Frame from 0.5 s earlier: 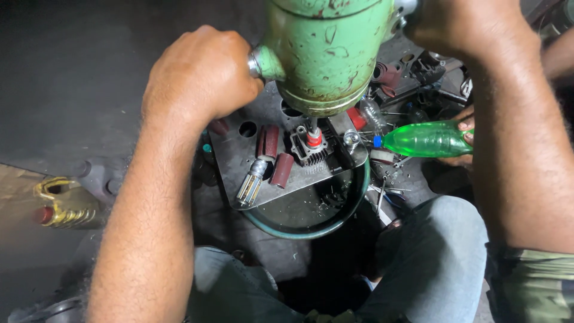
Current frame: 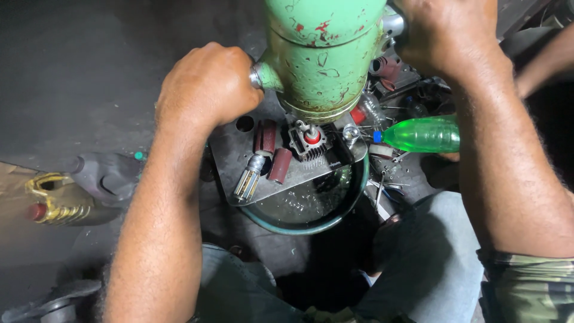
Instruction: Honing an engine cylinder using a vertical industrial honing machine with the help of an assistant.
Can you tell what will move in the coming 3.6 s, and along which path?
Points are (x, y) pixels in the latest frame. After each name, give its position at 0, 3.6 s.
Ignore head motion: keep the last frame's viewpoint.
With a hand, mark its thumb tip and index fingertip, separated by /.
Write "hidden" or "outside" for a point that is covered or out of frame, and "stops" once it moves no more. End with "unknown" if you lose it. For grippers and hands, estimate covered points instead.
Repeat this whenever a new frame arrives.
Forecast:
green honing machine with handles: (321, 56) (307, 52)
left hand: (247, 92)/(243, 83) (227, 80)/(215, 69)
right hand: (412, 40)/(386, 1) (403, 32)/(398, 7)

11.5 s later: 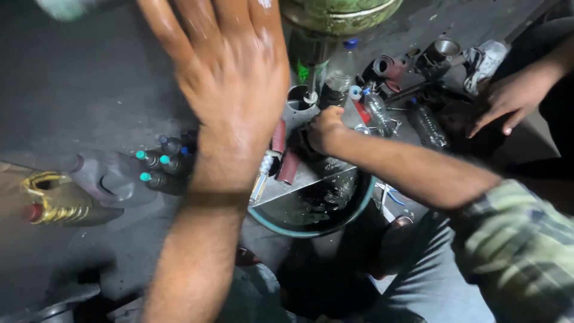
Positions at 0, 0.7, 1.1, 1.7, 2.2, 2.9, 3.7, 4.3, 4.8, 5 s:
green honing machine with handles: (317, 25) outside stops
honing mandrel with red top: hidden hidden (332, 119) (252, 152) (266, 140) stops
clear blue-capped bottle of murky fluid: (337, 81) (337, 81) (347, 85) (382, 104) (413, 120) (422, 137) (418, 141) (433, 134) stops
small silver piston: (361, 131) (361, 131) (361, 131) (361, 131) (361, 131) (361, 131) (361, 131) (334, 115) (323, 121) (323, 119)
right hand: (314, 139)/(312, 129) (343, 130)/(339, 115) (364, 108)/(354, 88) (349, 92)/(360, 72) (398, 122)/(402, 105) (402, 125)/(405, 133) (412, 148)/(414, 136) (417, 128)/(413, 122) (410, 130)/(408, 124) (411, 129)/(410, 125)

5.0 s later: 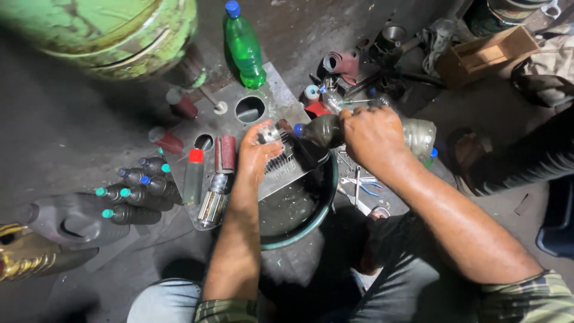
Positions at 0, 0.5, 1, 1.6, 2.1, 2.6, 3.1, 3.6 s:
clear blue-capped bottle of murky fluid: (366, 135) (362, 139) (350, 130) (310, 83) (294, 90) stops
small silver piston: (268, 135) (270, 157) (293, 179) (313, 198) (296, 164) (288, 166) (287, 169) (292, 150)
left hand: (278, 142)/(272, 125) (281, 139)/(277, 142) (281, 152)/(278, 150) (308, 199)/(308, 193) (285, 193)/(292, 178) (284, 187)/(294, 173) (280, 177)/(292, 164) (278, 175)/(290, 163)
right hand: (352, 129)/(351, 124) (347, 129)/(348, 127) (344, 134)/(344, 124) (301, 101)/(319, 70) (380, 122)/(422, 71) (363, 125)/(390, 77) (345, 139)/(357, 103) (319, 170)/(305, 161)

